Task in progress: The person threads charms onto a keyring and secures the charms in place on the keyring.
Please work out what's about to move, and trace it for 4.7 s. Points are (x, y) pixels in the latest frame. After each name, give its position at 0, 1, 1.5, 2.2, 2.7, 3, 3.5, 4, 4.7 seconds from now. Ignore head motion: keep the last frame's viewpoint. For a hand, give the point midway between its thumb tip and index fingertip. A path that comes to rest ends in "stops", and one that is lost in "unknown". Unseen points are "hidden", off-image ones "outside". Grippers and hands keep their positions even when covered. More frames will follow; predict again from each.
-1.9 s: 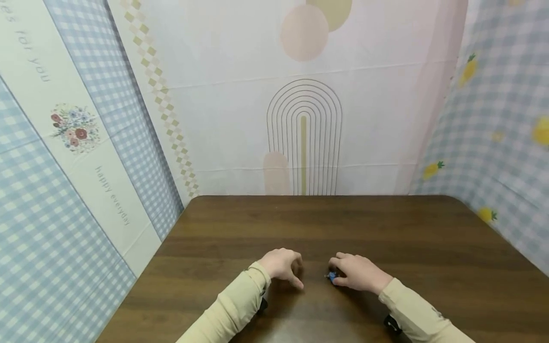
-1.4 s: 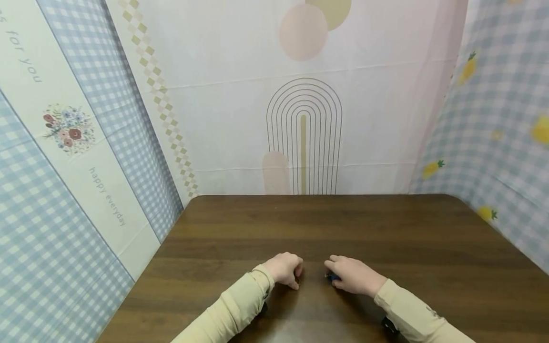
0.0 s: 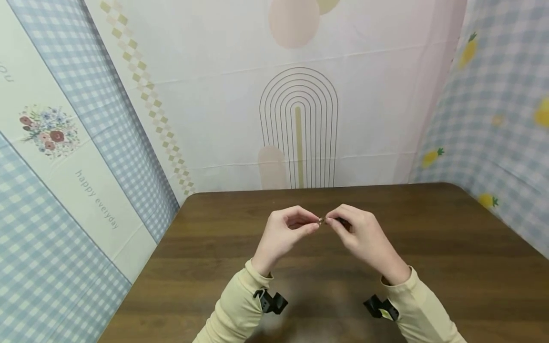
metal keyring: (320, 221) (320, 226) (319, 218) (318, 206) (313, 219) (312, 224) (316, 223) stops
small blue charm: (340, 222) (334, 233) (336, 227) (339, 217) (338, 231) (336, 235) (340, 234) stops
left hand: (320, 223) (319, 232) (326, 222) (317, 205) (312, 215) (311, 215) (313, 219) (318, 215) (319, 218)

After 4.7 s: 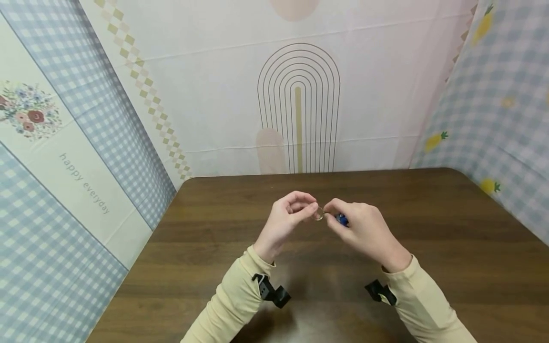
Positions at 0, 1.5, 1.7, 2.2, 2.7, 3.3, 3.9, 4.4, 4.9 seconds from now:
metal keyring: (319, 213) (321, 213) (323, 207) (324, 206) (323, 211) (317, 214) (312, 219) (312, 216) (311, 222)
small blue charm: (342, 219) (344, 219) (346, 215) (347, 214) (345, 216) (342, 222) (337, 229) (335, 233) (333, 235)
left hand: (319, 206) (322, 210) (322, 203) (323, 203) (325, 207) (317, 206) (312, 215) (312, 217) (311, 221)
right hand: (329, 214) (331, 213) (332, 208) (333, 207) (331, 211) (327, 215) (323, 220) (321, 220) (321, 224)

